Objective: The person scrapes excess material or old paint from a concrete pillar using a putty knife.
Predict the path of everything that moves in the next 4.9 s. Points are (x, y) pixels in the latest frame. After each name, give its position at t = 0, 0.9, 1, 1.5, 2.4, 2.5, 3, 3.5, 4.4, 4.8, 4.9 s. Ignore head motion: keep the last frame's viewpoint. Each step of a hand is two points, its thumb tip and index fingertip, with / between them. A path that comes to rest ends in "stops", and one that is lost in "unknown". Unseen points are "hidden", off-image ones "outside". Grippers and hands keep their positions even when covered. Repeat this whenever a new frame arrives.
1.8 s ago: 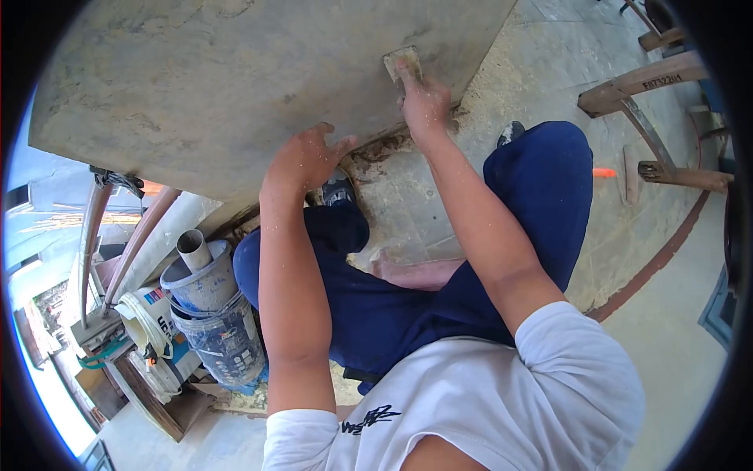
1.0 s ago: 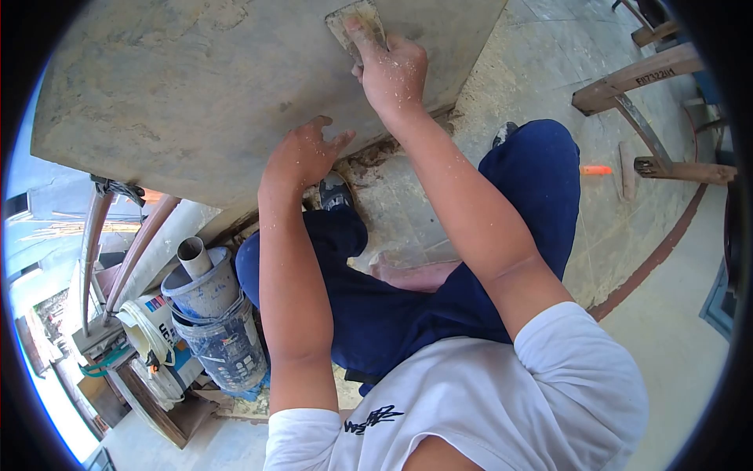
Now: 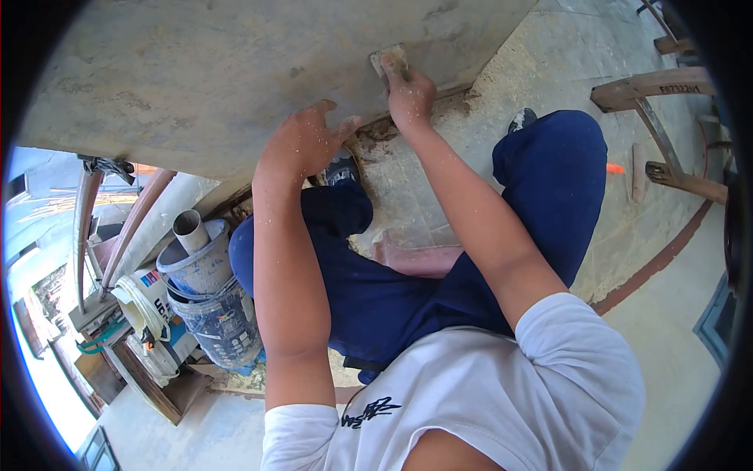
putty knife: (392, 66) (364, 57) (348, 36) (385, 46) (354, 90) (352, 79) (409, 84) (405, 77) (424, 76) (432, 65) (440, 72)
left hand: (359, 118)/(330, 106) (333, 136)/(313, 140) (335, 140)/(315, 142) (334, 134)/(313, 138) (281, 134)/(279, 137) (283, 135)/(278, 143) (295, 138)/(281, 148) (305, 125)/(300, 129) (313, 121)/(302, 131) (317, 125)/(303, 135) (316, 121)/(298, 136)
right hand: (383, 60)/(387, 83) (348, 49)/(359, 71) (339, 39)/(348, 59) (376, 43)/(379, 63) (340, 84)/(354, 102) (342, 77)/(354, 95) (402, 76)/(408, 92) (398, 69)/(402, 91) (417, 66)/(426, 71) (428, 57)/(434, 64) (437, 63)/(443, 71)

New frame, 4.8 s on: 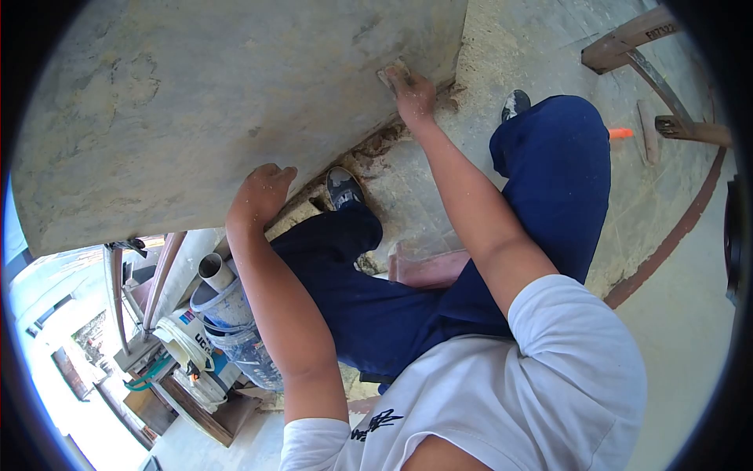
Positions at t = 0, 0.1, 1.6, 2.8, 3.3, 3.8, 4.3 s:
putty knife: (395, 77) (407, 81) (420, 22) outside (436, 4) outside hidden
left hand: (290, 171)/(283, 181) (288, 168)/(279, 183) (309, 156)/(294, 170) (299, 162)/(288, 169) (294, 166)/(283, 172) (298, 167)/(286, 171) (329, 162)/(317, 158)
right hand: (388, 71)/(399, 74) (400, 73)/(411, 78) (409, 17)/(420, 37) outside/(394, 13) outside/(431, 18) outside unknown

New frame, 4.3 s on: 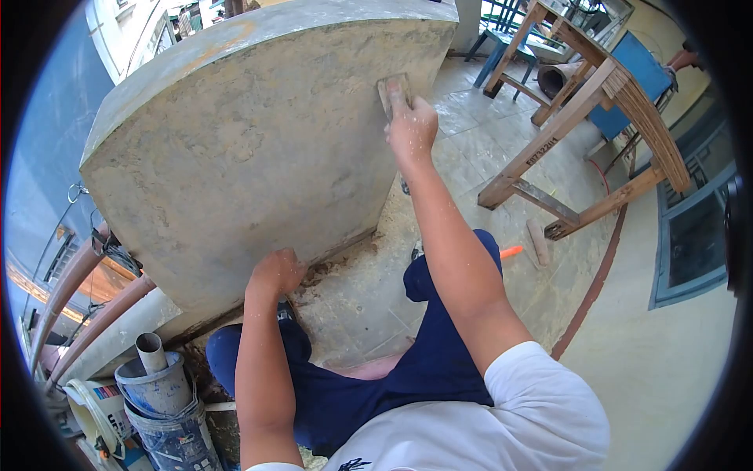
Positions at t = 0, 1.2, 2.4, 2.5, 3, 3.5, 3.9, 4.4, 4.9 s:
putty knife: (395, 95) (423, 95) (384, 134) (377, 153) (387, 137) (402, 144) (408, 138) (409, 146) (391, 161)
left hand: (302, 261)/(290, 259) (302, 263)/(291, 258) (316, 260)/(307, 255) (319, 258)/(309, 252) (316, 259)/(308, 253) (318, 262)/(309, 258) (321, 263)/(313, 258) (318, 261)/(309, 256) (314, 263)/(305, 259)
right hand: (390, 84)/(392, 113) (422, 78)/(416, 107) (381, 127)/(379, 152) (372, 147)/(375, 170) (382, 131)/(386, 153) (404, 138)/(400, 162) (410, 131)/(402, 154) (406, 140)/(403, 160) (388, 156)/(386, 175)

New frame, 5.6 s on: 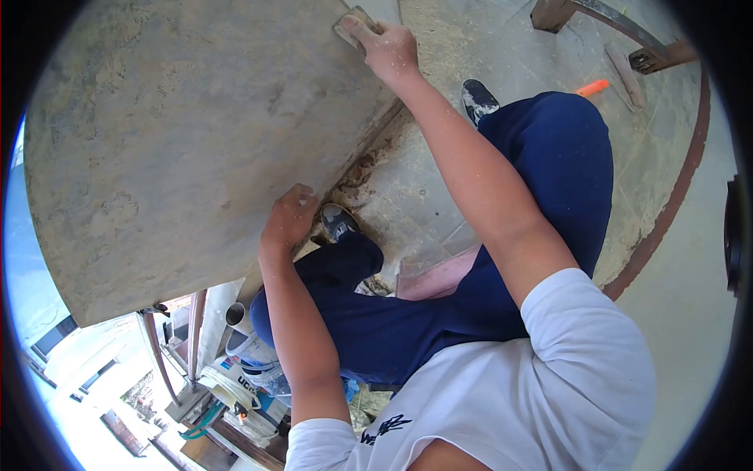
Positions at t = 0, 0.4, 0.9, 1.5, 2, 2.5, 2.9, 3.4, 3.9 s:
putty knife: (356, 28) (368, 79) (360, 69) (374, 40) (385, 44) (382, 35) (373, 30) (368, 65) (349, 91)
left hand: (315, 198)/(309, 192) (322, 197)/(316, 191) (317, 201)/(310, 194) (330, 205)/(323, 198) stops
right hand: (345, 26)/(369, 50) (354, 74)/(377, 89) (347, 66)/(370, 83) (365, 35)/(374, 58) (371, 35)/(388, 58) (372, 34)/(388, 50) (368, 15)/(380, 32) (360, 59)/(377, 79) (334, 90)/(360, 91)

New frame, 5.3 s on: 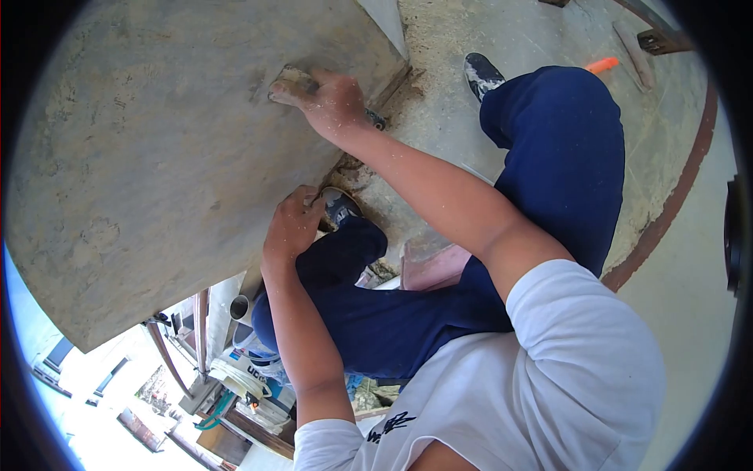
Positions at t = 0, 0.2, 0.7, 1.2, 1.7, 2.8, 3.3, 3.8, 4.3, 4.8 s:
putty knife: (295, 88) (353, 81) (414, 106) (401, 85) (401, 83) (390, 83) (388, 85) (377, 94) (365, 131) (358, 126)
left hand: (320, 199)/(314, 192) (318, 200)/(312, 191) (325, 191)/(319, 186) (321, 198)/(316, 191) (317, 202)/(310, 190) (310, 203)/(303, 193) (308, 203)/(299, 192) (299, 214)/(292, 201) (283, 234)/(275, 222) (295, 212)/(286, 203)
right hand: (273, 92)/(306, 81) (335, 76)/(362, 81) (405, 104)/(408, 115) (404, 90)/(408, 95) (399, 83)/(413, 88) (387, 84)/(408, 89) (386, 88)/(403, 91) (373, 103)/(385, 106) (352, 125)/(357, 128) (348, 118)/(350, 120)

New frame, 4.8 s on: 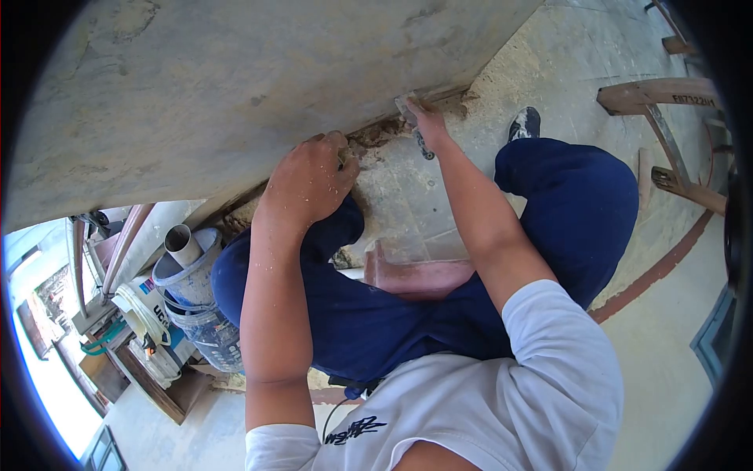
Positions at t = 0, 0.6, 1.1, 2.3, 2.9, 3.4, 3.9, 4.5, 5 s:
putty knife: (409, 111) (400, 108) (392, 102) (388, 105) (394, 84) (391, 79) (400, 108) stops
left hand: (350, 160)/(336, 144) (363, 155)/(350, 139) (354, 165)/(342, 146) (349, 166)/(338, 148) (342, 167)/(331, 150) (356, 172)/(346, 154) (348, 171)/(338, 155) stops
right hand: (407, 98)/(403, 100) (397, 98)/(395, 102) (390, 93)/(388, 99) (382, 97)/(385, 104) (392, 74)/(388, 79) (388, 73)/(387, 75) (398, 103)/(406, 102) (401, 99)/(403, 108) (401, 95)/(410, 100)

